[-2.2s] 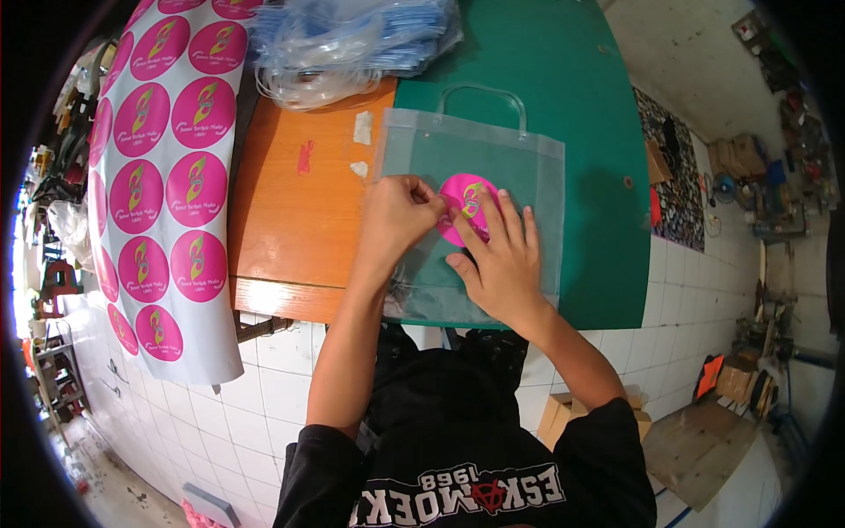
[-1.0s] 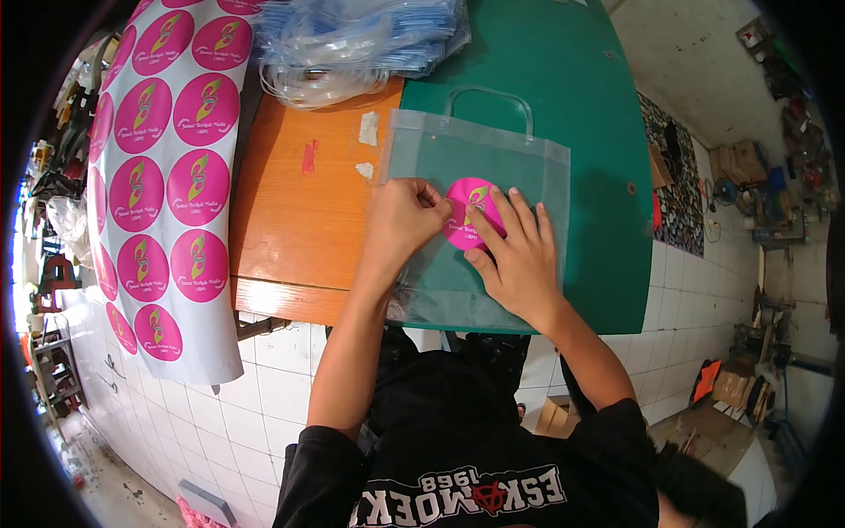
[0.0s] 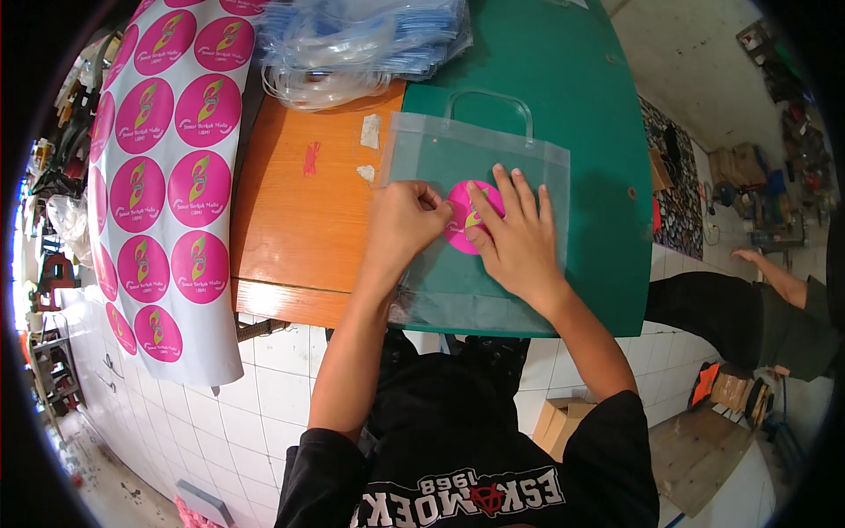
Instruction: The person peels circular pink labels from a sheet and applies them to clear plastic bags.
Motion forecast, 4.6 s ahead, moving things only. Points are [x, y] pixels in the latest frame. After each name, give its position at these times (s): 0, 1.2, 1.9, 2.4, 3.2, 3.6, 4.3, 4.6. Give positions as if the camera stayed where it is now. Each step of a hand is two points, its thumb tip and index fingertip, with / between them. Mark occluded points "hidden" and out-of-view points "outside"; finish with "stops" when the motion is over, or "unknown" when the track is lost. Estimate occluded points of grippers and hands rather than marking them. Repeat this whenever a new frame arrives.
right hand: [467, 233]/[472, 190] [485, 225]/[486, 202] [477, 217]/[477, 191] [471, 229]/[474, 188] [434, 269]/[445, 224] [452, 257]/[462, 215] [459, 229]/[465, 187] [461, 221]/[465, 178]

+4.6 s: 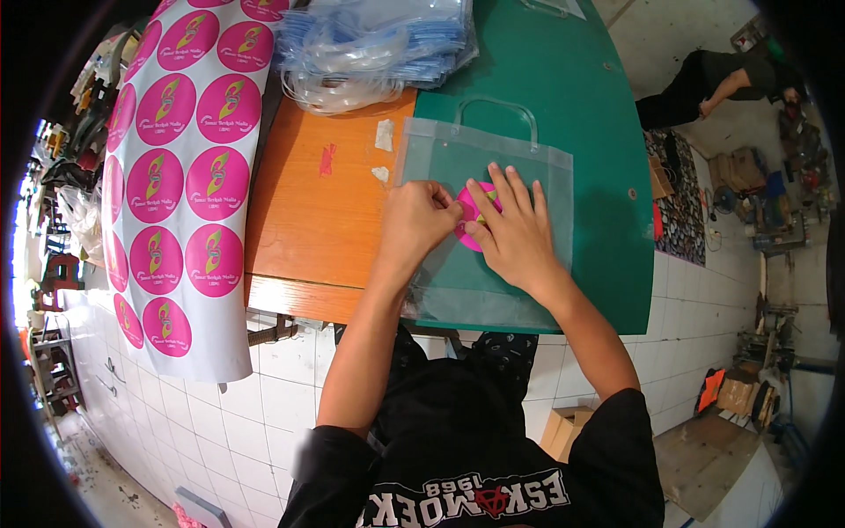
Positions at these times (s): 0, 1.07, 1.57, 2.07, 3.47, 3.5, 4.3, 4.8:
right hand: [467, 222]/[471, 181] [488, 228]/[480, 198] [495, 222]/[490, 206] [489, 209]/[485, 198] [494, 210]/[488, 201] [494, 210]/[487, 201] [490, 210]/[484, 199] [490, 212]/[481, 197]

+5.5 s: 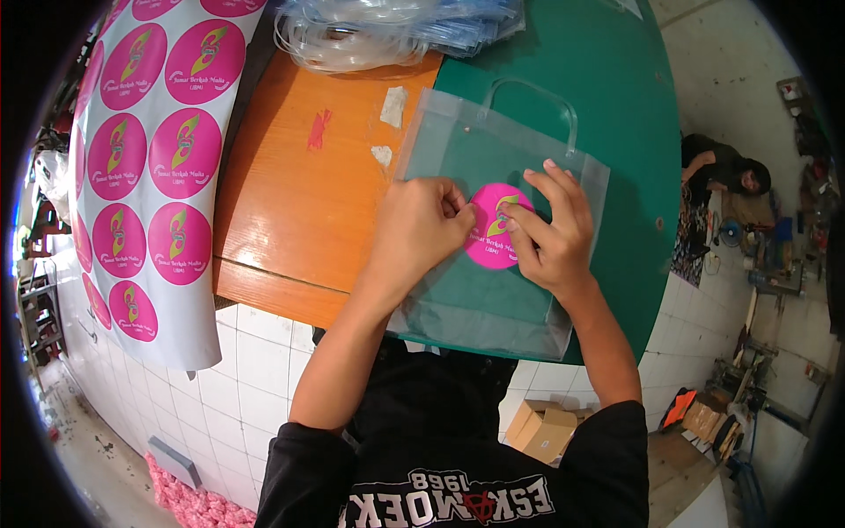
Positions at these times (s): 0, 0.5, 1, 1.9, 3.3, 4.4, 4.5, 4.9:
left hand: [470, 205]/[458, 209] [470, 206]/[458, 210] [470, 206]/[459, 210] [443, 186]/[433, 161] [419, 301]/[418, 254] unknown
right hand: [514, 217]/[507, 203] [512, 215]/[506, 205] [510, 212]/[502, 198] [459, 257]/[473, 192] [530, 324]/[544, 289] [494, 246]/[501, 209] [495, 243]/[502, 208] [515, 270]/[521, 234]

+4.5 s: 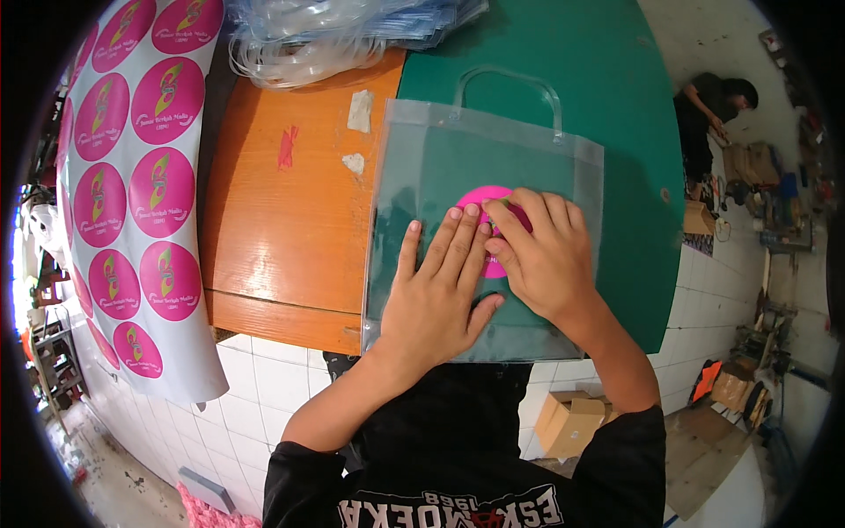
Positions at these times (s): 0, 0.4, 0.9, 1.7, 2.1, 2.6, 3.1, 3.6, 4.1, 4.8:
left hand: [499, 293]/[482, 221] [499, 282]/[485, 213] [497, 259]/[484, 200] [498, 260]/[480, 203] [499, 258]/[480, 200] [503, 258]/[485, 198] [503, 258]/[484, 198] [501, 257]/[483, 198] [499, 254]/[483, 193] [484, 273]/[473, 211]
right hand: [489, 240]/[491, 201] [515, 266]/[516, 227] [510, 268]/[513, 232] [512, 267]/[516, 230] [512, 268]/[515, 229] [518, 262]/[531, 211] [517, 259]/[534, 211] [494, 227]/[505, 179] [501, 232]/[508, 184] [508, 235]/[503, 203]

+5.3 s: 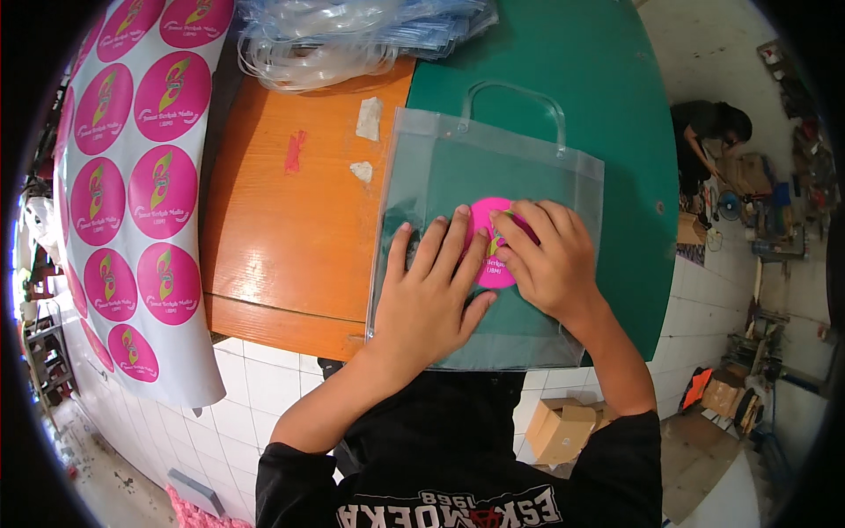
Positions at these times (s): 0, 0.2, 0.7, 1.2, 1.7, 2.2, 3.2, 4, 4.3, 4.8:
right hand: [500, 246]/[498, 217] [497, 249]/[496, 217] [503, 247]/[499, 216] [498, 246]/[496, 212] [497, 246]/[493, 210] [513, 289]/[514, 245] [507, 296]/[510, 250] [505, 300]/[508, 252] [510, 299]/[510, 253] [511, 303]/[511, 255]

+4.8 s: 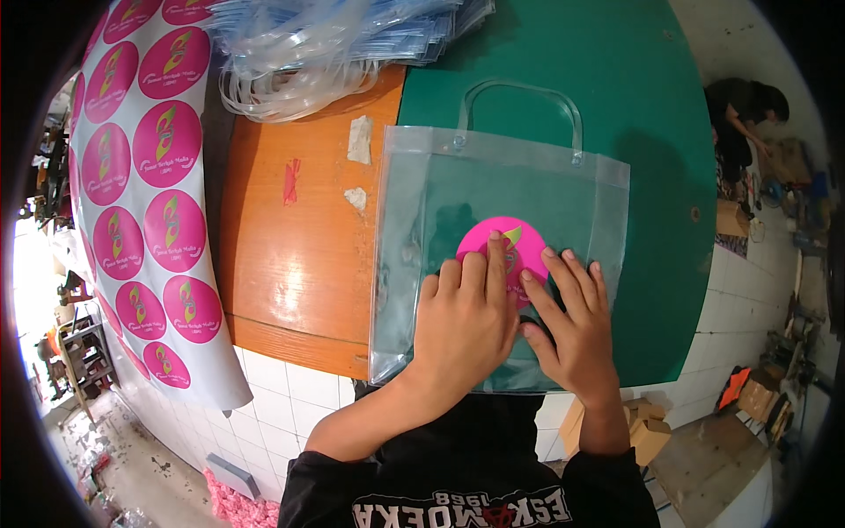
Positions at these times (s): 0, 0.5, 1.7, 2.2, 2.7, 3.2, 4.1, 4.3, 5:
left hand: [504, 298]/[494, 231] [506, 292]/[492, 227] [510, 298]/[493, 236] [517, 293]/[495, 236] [515, 291]/[493, 231] [515, 295]/[497, 235] [514, 299]/[496, 239] [514, 306]/[499, 245] [519, 313]/[506, 250]
right hand: [525, 322]/[524, 273] [523, 321]/[523, 272] [526, 319]/[525, 269] [528, 321]/[526, 272] [527, 320]/[526, 269] [527, 320]/[527, 271] [533, 309]/[527, 266] [533, 271]/[522, 243] [524, 244]/[508, 227]

